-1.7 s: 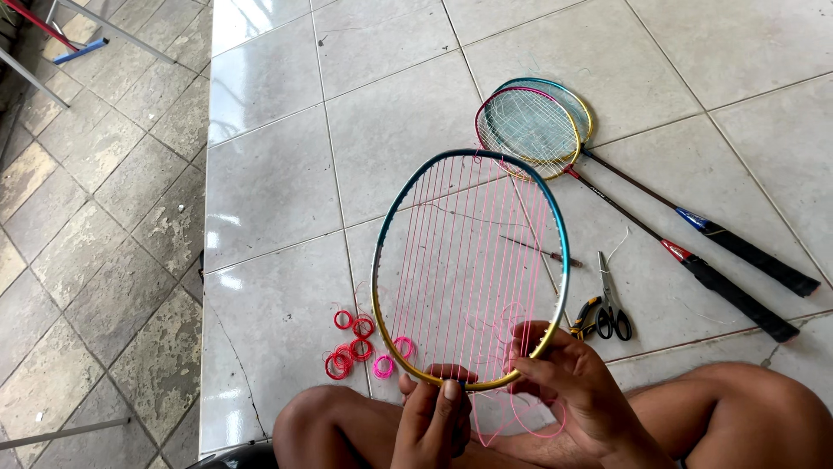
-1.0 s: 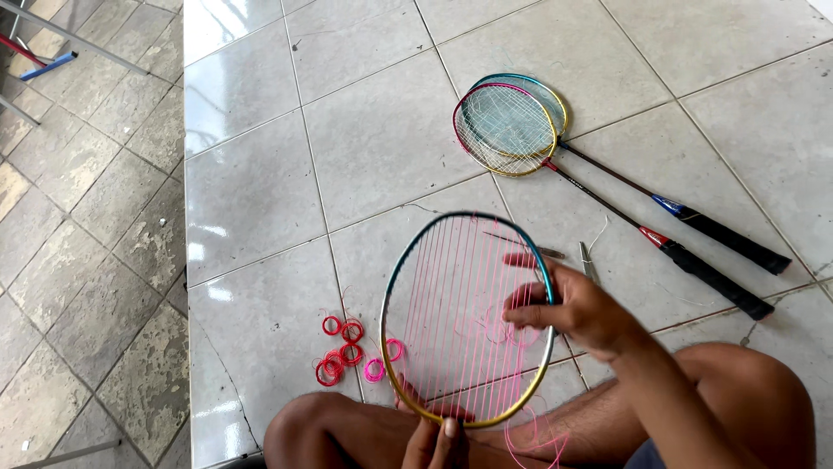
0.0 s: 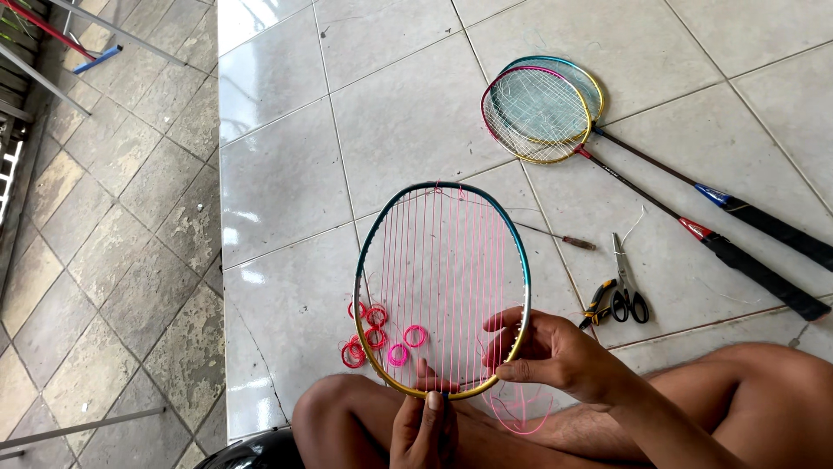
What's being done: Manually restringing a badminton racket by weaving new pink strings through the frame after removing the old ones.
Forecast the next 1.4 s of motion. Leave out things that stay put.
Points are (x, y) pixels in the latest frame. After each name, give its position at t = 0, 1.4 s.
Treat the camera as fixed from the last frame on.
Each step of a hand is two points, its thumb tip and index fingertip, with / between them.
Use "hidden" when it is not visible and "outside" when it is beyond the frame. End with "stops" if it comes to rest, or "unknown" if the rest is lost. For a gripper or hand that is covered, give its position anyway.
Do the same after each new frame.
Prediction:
left hand: (434, 392)/(456, 390) (455, 400)/(472, 400)
right hand: (498, 375)/(486, 333) (491, 346)/(493, 308)

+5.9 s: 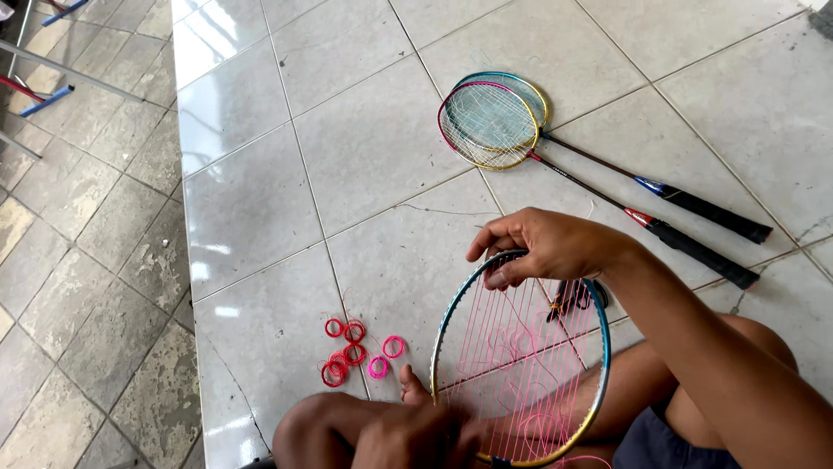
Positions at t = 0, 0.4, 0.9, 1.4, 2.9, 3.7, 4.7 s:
teal and gold badminton racket with pink strings: (521, 358) (520, 375) (506, 328) (489, 315) (459, 318) (433, 286) (450, 290)
right hand: (489, 286)/(470, 264) (482, 303)/(463, 285) (475, 290)/(465, 291) (452, 372)/(436, 362) (452, 430)/(437, 428) (515, 370)/(508, 365) (518, 375)/(514, 340)

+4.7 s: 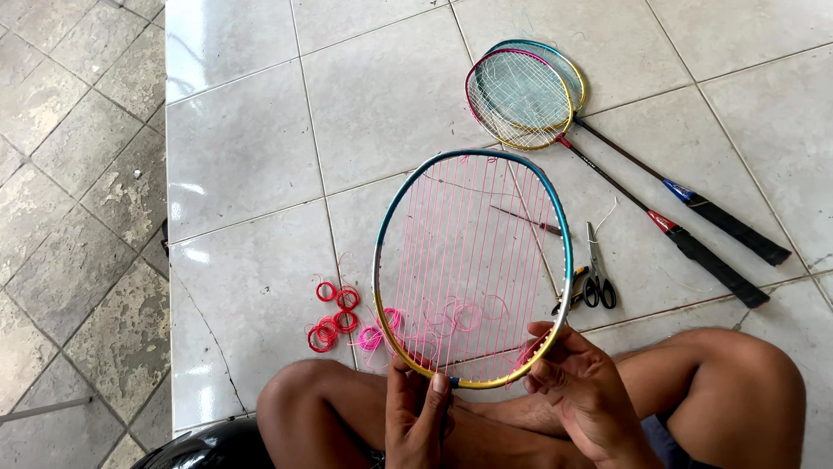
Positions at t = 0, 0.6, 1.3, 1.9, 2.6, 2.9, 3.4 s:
teal and gold badminton racket with pink strings: (472, 268) (478, 278) (479, 279) (474, 283) (480, 286) (486, 290) (475, 292)
left hand: (440, 377)/(430, 369) (459, 400)/(436, 398) (462, 401)/(438, 397) (459, 403)/(435, 392) (457, 400)/(437, 392) (469, 408)/(447, 404) (459, 407)/(439, 403)
right hand: (536, 367)/(532, 329) (523, 351)/(526, 327) (531, 351)/(527, 323) (523, 361)/(524, 330) (518, 366)/(517, 329) (511, 360)/(520, 317) (506, 357)/(512, 307)

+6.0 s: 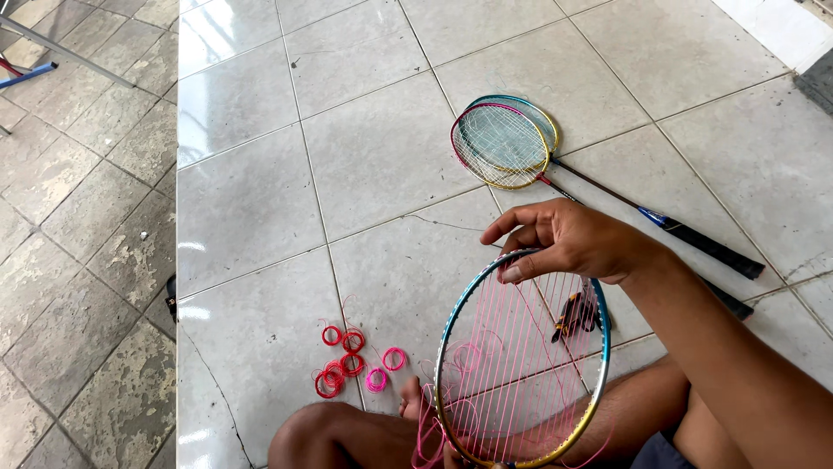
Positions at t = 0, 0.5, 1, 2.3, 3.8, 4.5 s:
teal and gold badminton racket with pink strings: (522, 357) (528, 360) (537, 364) (502, 318) (466, 325) (460, 307)
right hand: (506, 285)/(483, 246) (501, 292)/(481, 259) (504, 304)/(481, 281) (483, 368)/(474, 363) (486, 436)/(472, 436) (504, 374)/(543, 385)

